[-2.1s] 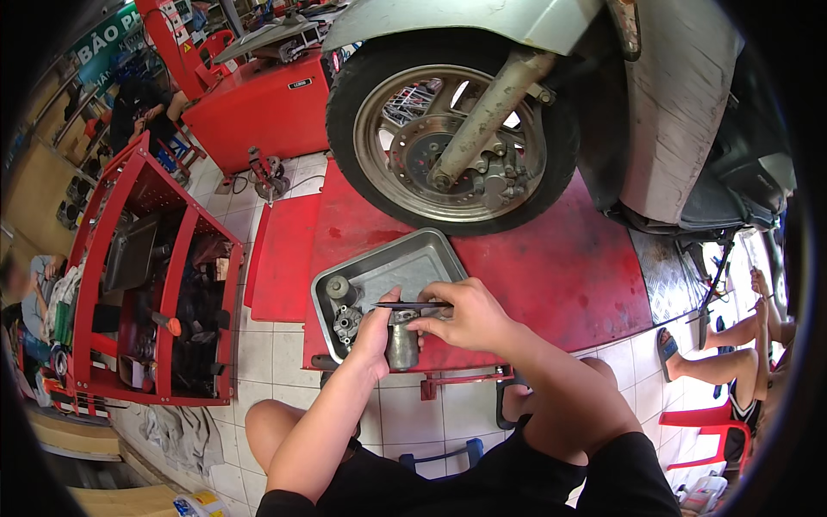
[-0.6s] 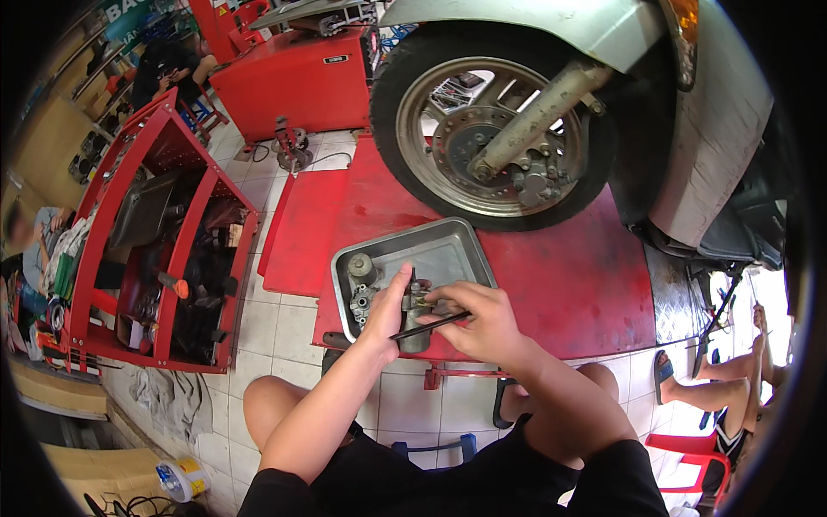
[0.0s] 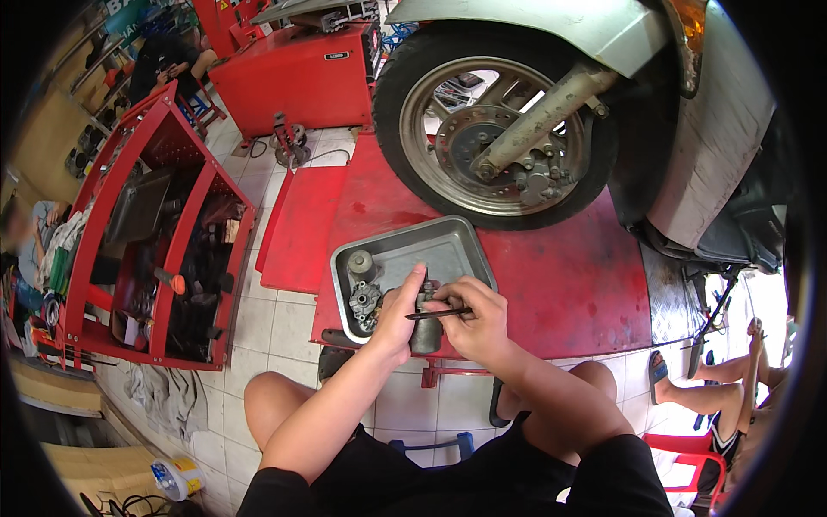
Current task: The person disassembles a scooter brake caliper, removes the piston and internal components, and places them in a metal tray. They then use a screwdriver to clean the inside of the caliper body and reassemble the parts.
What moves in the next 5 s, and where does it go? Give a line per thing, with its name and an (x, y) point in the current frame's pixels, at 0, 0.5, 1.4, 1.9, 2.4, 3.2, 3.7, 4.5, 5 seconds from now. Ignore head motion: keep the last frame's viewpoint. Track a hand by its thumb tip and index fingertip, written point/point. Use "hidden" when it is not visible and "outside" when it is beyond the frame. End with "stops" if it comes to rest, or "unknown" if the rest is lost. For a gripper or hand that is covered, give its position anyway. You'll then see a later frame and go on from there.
long black screwdriver: (439, 314) (439, 301) (513, 301) (507, 311) (507, 303) (508, 307) (506, 288) stops
left hand: (416, 263)/(440, 286) (417, 265)/(442, 291) (410, 267)/(427, 289) (407, 265)/(424, 287) (404, 265)/(419, 286) (409, 271)/(429, 299) stops
right hand: (436, 302)/(440, 295) (438, 298)/(440, 286) (490, 306)/(492, 291) (484, 312)/(486, 300) (481, 307)/(485, 295) (471, 308)/(463, 303) (471, 294)/(473, 270) (475, 288)/(476, 274) (476, 289)/(476, 279)

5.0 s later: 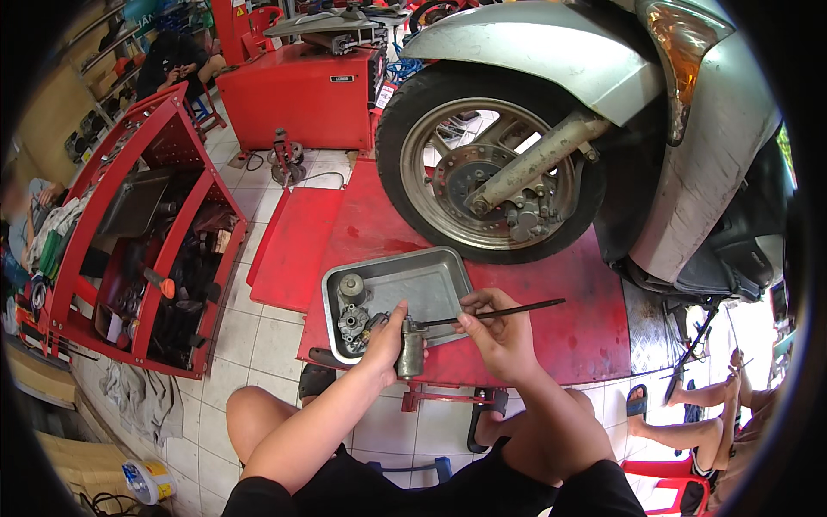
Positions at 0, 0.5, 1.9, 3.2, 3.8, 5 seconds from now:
long black screwdriver: (491, 314) (485, 312) (497, 329) (510, 331) (505, 335) (502, 335)
silver cylindrical motor housing: (411, 354) (408, 353) (413, 345) (425, 317) (420, 319) (438, 320)
silver cast motor end cap: (412, 327) (410, 327) (419, 320) (439, 307) (433, 302) (454, 305)
left hand: (403, 300)/(418, 328) (400, 301)/(415, 329) (410, 291)/(419, 319) (444, 280)/(437, 293) (436, 278)/(430, 300) (461, 288)/(458, 308)
right hand: (462, 318)/(464, 308) (464, 309)/(466, 305) (466, 322)/(467, 316) (490, 317)/(490, 308) (485, 324)/(484, 321) (483, 323)/(484, 318)

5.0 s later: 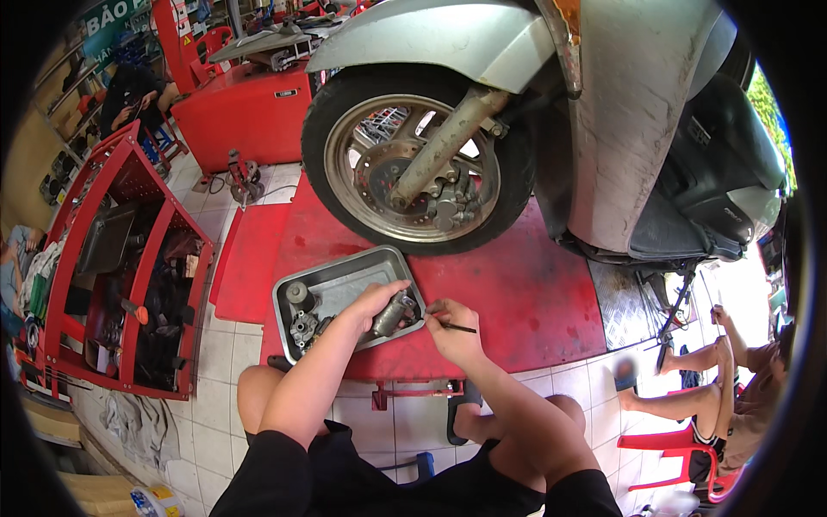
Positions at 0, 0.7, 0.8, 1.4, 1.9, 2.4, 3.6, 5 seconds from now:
long black screwdriver: (452, 326) (476, 299) (482, 293) (386, 309) hidden hidden (358, 353) (411, 244)
silver cylindrical motor housing: (389, 318) (380, 304) (374, 297) (351, 326) (333, 321) (251, 305) (338, 337) (269, 301)
silver cast motor end cap: (404, 301) (385, 280) (375, 271) (359, 319) (372, 305) (397, 284) (391, 299) (391, 299)
motor armature with shaft: hidden hidden hidden hidden hidden (247, 300) (336, 339) (382, 270)
left hand: (407, 283)/(408, 303) (380, 260)/(396, 277) (367, 250)/(392, 269) (364, 337)/(357, 287) (337, 334)/(322, 271) (279, 305)/(243, 266) (352, 346)/(338, 284) (293, 311)/(273, 275)
right hand: (430, 316)/(432, 311) (455, 274)/(447, 287) (462, 272)/(454, 286) (354, 352)/(373, 301) (363, 328)/(386, 297) (390, 304)/(414, 277) (337, 344)/(357, 341) (401, 249)/(404, 266)

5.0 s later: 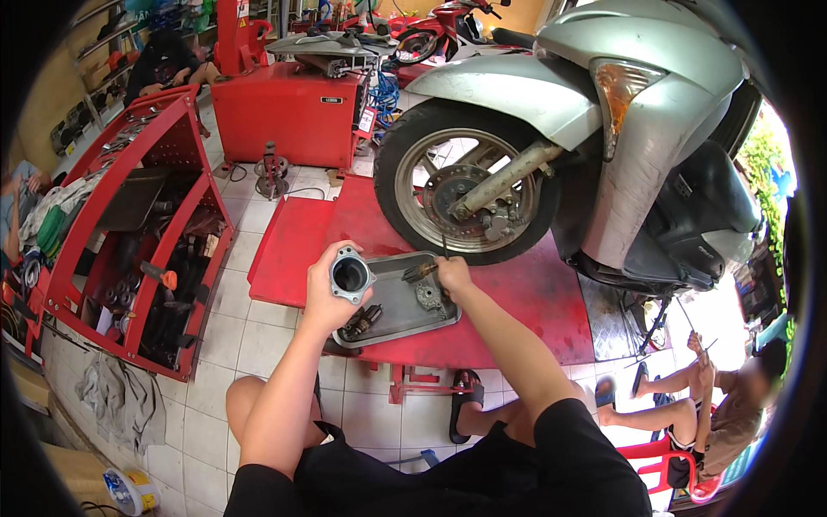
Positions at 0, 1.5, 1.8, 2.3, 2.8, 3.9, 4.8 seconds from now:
long black screwdriver: (446, 252) hidden (505, 288) (499, 271) (510, 274) (504, 273) (497, 284)
silver cylindrical motor housing: (349, 275) (313, 254) (369, 292) (409, 305) hidden (428, 307) (425, 307)
left hand: (370, 287)/(359, 252) (343, 255)/(326, 236) (377, 299)/(373, 269) (395, 322)/(394, 292) (399, 319)/(389, 298) (429, 292)/(401, 308) (356, 317)/(343, 302)
right hand: (436, 256)/(438, 270) (434, 264)/(443, 258) (488, 282)/(488, 284) (494, 282)/(496, 282) (507, 283)/(510, 281) (501, 280)/(505, 275) (497, 290)/(497, 291)

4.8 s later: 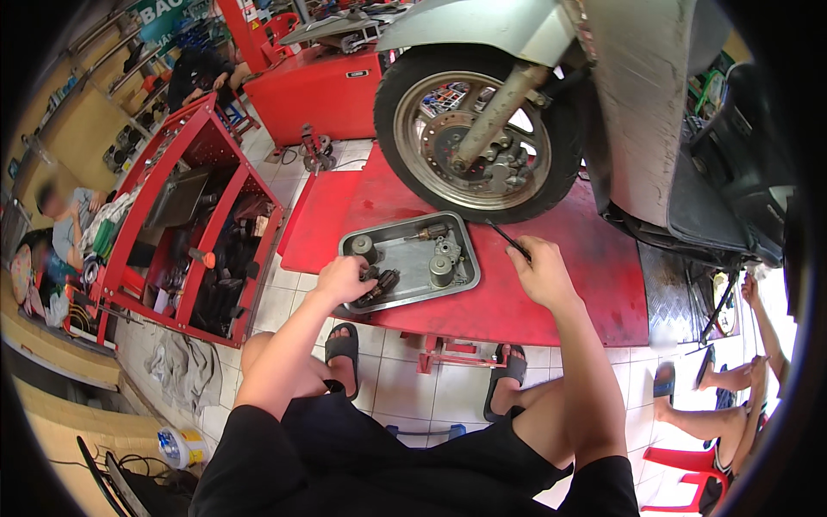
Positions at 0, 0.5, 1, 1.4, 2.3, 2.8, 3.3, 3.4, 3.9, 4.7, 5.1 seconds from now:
long black screwdriver: (514, 244) (502, 263) (489, 281) (459, 310) (459, 308) (465, 297) (450, 273) (448, 271) (444, 245) (464, 247) (432, 267)
dull gray cylindrical motor housing: (363, 248) (363, 248) (363, 248) (363, 248) (363, 248) (363, 248) (363, 248) (363, 248) (363, 248) (376, 233) (402, 273)
dark motor armature with shaft: (384, 283) (384, 283) (384, 283) (384, 283) (384, 283) (392, 276) (407, 258) (409, 257) (417, 240) (440, 243) (403, 259)
left hand: (373, 283)/(363, 267) (375, 287)/(375, 282) (363, 295)/(357, 284) (354, 281)/(352, 269) (384, 289)/(371, 278) (397, 289)/(381, 278) (406, 242)/(403, 256) (408, 241)/(407, 256) (400, 240)/(402, 259) (362, 220)/(376, 227) (387, 245)/(401, 257)
right hand: (514, 252)/(517, 253) (475, 278)/(476, 271) (486, 290)/(491, 286) (461, 315)/(464, 310) (443, 316)/(448, 315) (442, 304)/(447, 300) (422, 288)/(434, 271) (419, 284)/(435, 269) (430, 248)/(452, 258) (448, 246)/(468, 264) (416, 268)/(439, 276)

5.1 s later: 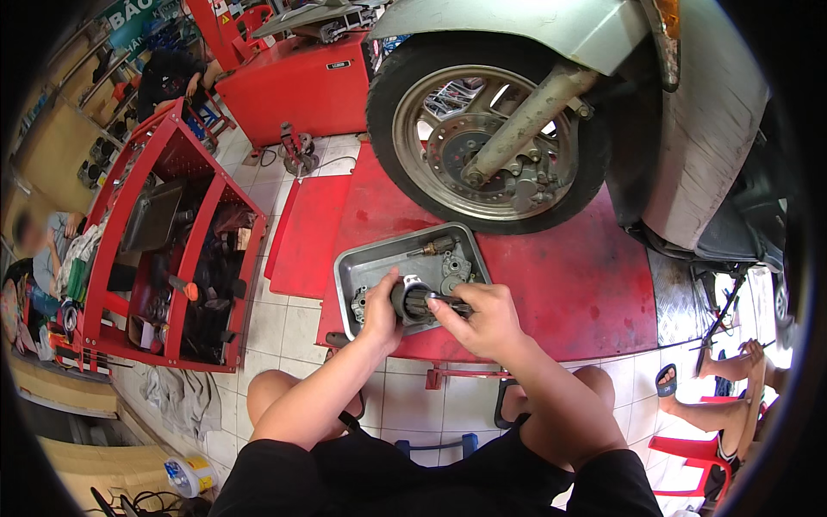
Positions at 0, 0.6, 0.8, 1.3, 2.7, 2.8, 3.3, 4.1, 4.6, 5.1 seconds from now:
long black screwdriver: (452, 301) (461, 323) (464, 325) (463, 327) (442, 292) (443, 298) hidden hidden (450, 312) (441, 313)
dull gray cylindrical motor housing: (411, 299) (412, 307) (412, 302) (424, 315) (312, 269) (290, 265) (262, 259) (388, 299) (400, 301) (402, 309)
dark motor armature with shaft: (423, 301) (419, 312) (419, 308) (425, 317) (309, 269) (287, 265) (258, 257) (400, 300) (411, 303) hidden
gray motor end cap with brush holder: (360, 304) (360, 304) (360, 304) (360, 304) (360, 304) (360, 304) (357, 305) (404, 300) (408, 306) (399, 314)
left hand: (391, 267)/(408, 279) (397, 277)/(409, 291) (397, 272)/(407, 287) (410, 278)/(420, 292) (311, 238)/(325, 249) (291, 237)/(306, 245) (260, 242)/(279, 238) (370, 260)/(386, 277) (385, 267)/(399, 283) (389, 273)/(401, 289)
right hand: (435, 305)/(459, 310) (439, 330)/(453, 322) (443, 329)/(458, 325) (438, 326)/(457, 328) (439, 300)/(458, 298) (437, 311)/(453, 306) (375, 324)/(381, 283) (424, 343)/(433, 258) (425, 341)/(427, 269) (418, 350)/(416, 278)

